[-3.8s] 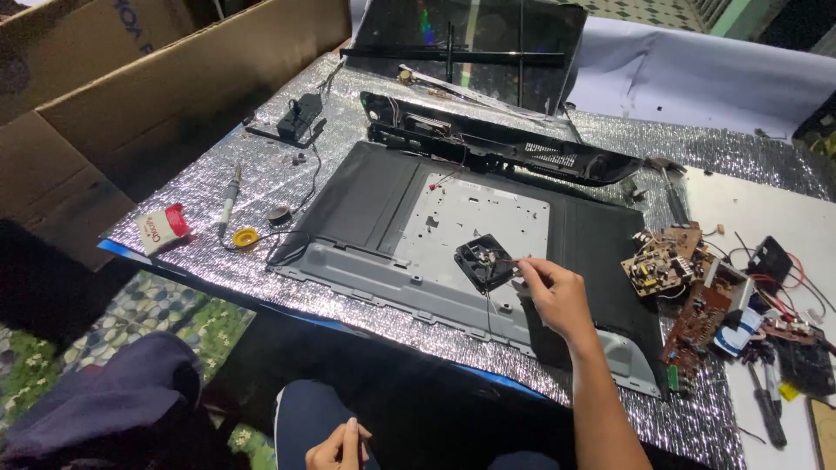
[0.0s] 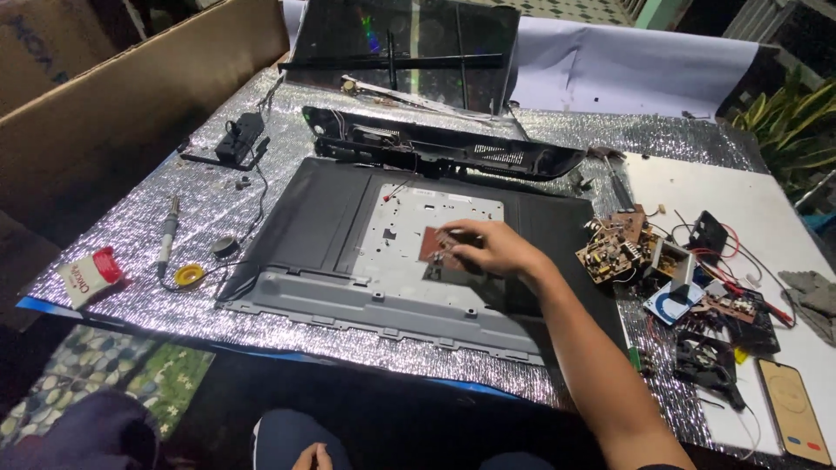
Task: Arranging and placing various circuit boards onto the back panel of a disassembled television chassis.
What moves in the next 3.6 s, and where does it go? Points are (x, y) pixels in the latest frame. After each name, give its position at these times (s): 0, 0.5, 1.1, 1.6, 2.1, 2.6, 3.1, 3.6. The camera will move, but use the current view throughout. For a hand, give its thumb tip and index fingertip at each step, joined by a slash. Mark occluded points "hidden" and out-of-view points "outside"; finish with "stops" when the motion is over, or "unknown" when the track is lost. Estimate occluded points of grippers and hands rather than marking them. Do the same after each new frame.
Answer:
reddish-brown rectangular circuit board: (447, 249) (435, 269) (462, 275) (470, 278) (464, 279) stops
right hand: (456, 250)/(442, 229) (448, 294)/(449, 257) (489, 291)/(478, 255) (499, 293)/(494, 254) (497, 294)/(493, 262) (492, 294)/(488, 269) (495, 297)/(491, 272) (492, 303)/(489, 272)

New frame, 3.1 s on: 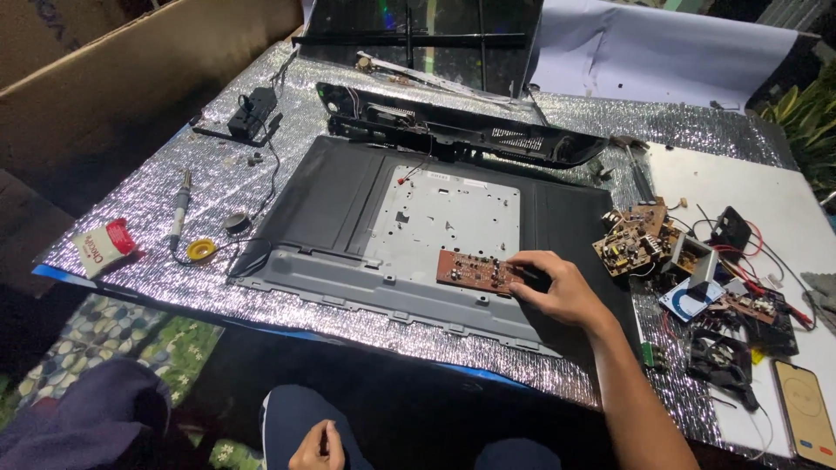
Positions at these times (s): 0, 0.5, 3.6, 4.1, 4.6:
orange-brown rectangular circuit board: (644, 219) (644, 219) (661, 144) (633, 184) (594, 202)
right hand: (511, 288)/(508, 263) (507, 295)/(506, 262) (691, 151)/(694, 150) (659, 179)/(659, 178) (623, 195)/(613, 187)

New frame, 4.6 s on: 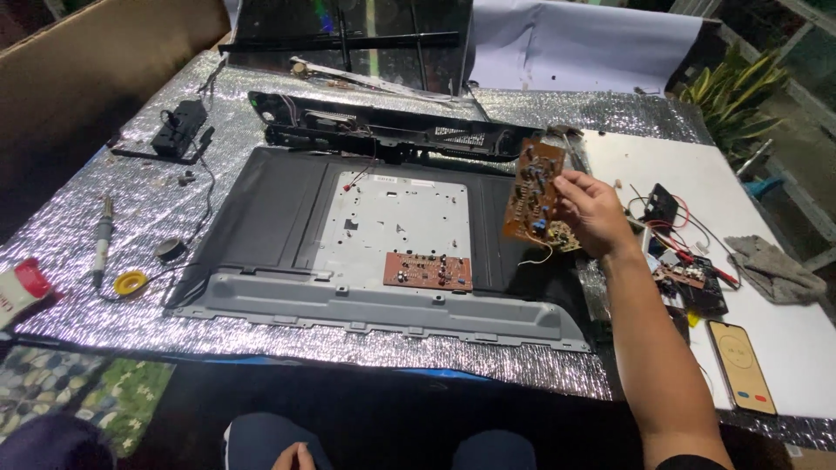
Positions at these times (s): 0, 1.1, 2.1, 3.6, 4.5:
orange-brown rectangular circuit board: (533, 193) (348, 264) (339, 254) (348, 253) (348, 253)
right hand: (558, 184)/(549, 177) (357, 286)/(346, 249) (344, 274)/(340, 248) (423, 273)/(410, 237) (459, 259)/(451, 226)

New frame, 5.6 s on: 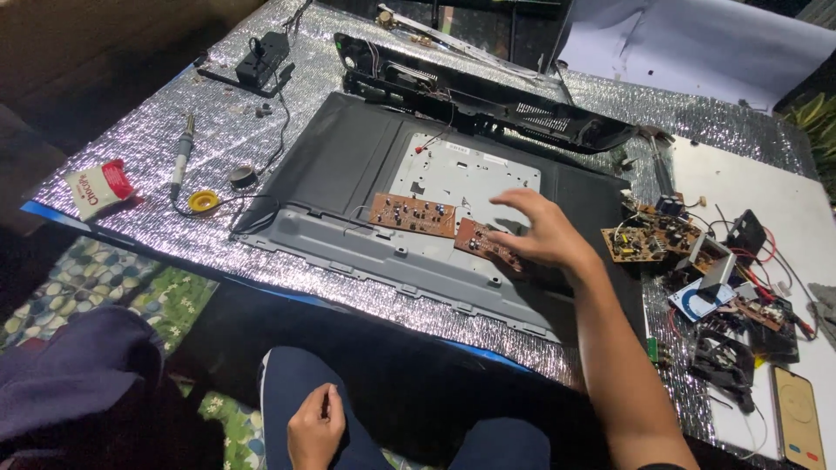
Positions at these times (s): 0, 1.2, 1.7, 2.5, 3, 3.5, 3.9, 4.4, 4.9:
reddish-brown rectangular circuit board: (495, 245) (513, 252) (513, 252) (492, 241) stops
right hand: (488, 237)/(489, 203) (406, 239)/(405, 212) (405, 238)/(400, 213) (476, 253)/(470, 214) (482, 258)/(475, 217) (488, 256)/(481, 216) (522, 255)/(516, 207) (534, 270)/(526, 226) (539, 274)/(535, 231)

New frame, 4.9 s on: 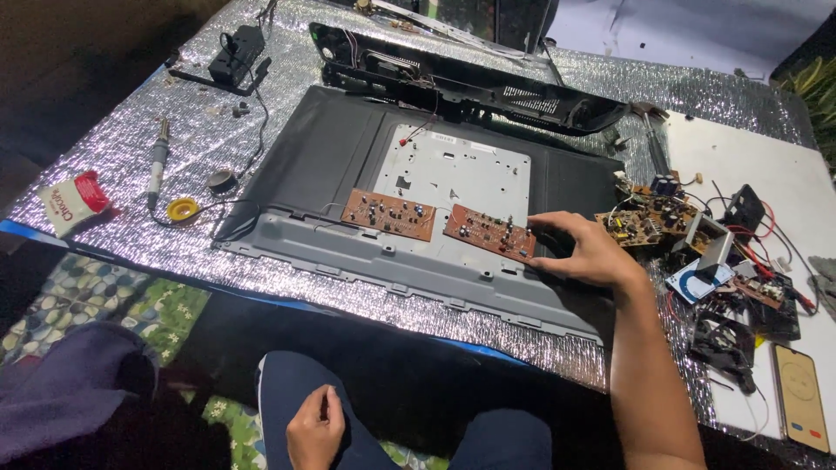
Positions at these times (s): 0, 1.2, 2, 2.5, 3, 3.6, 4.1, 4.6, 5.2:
small yellow circuit board with green underside: (630, 227) (630, 227) (630, 227) (630, 227) (630, 227) (628, 221) (660, 189) (745, 159) (595, 123)
right hand: (534, 265)/(529, 221) (547, 269)/(542, 221) (548, 270)/(544, 220) (538, 266)/(526, 229) (580, 249)/(583, 209) (643, 242)/(650, 212) (684, 201)/(678, 196) (771, 166)/(751, 195) (606, 139)/(619, 125)

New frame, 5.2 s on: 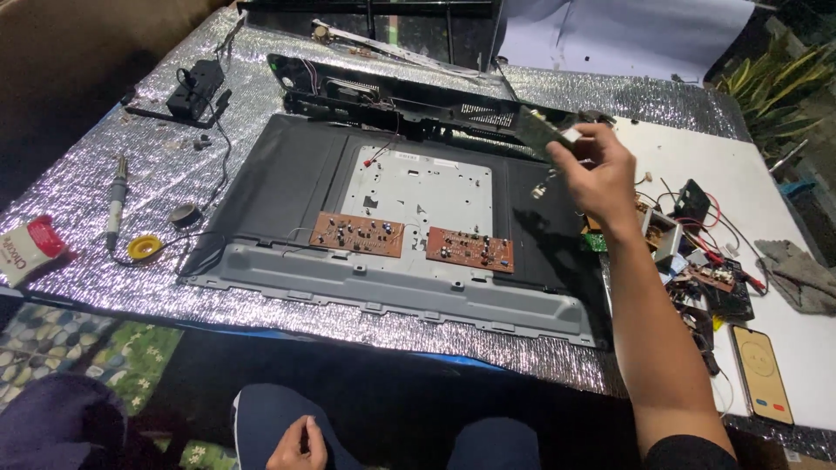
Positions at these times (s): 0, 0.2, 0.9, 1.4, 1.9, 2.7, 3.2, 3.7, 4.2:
small yellow circuit board with green underside: (542, 136) (520, 140) (462, 207) (459, 208) (458, 208) (457, 209) (456, 209) (463, 209) (464, 211)
right hand: (553, 150)/(564, 136) (528, 158)/(539, 141) (487, 222)/(473, 204) (477, 224)/(468, 211) (481, 220)/(470, 210) (493, 181)/(480, 169) (468, 203)/(458, 190) (467, 215)/(466, 201) (472, 195)/(467, 182)

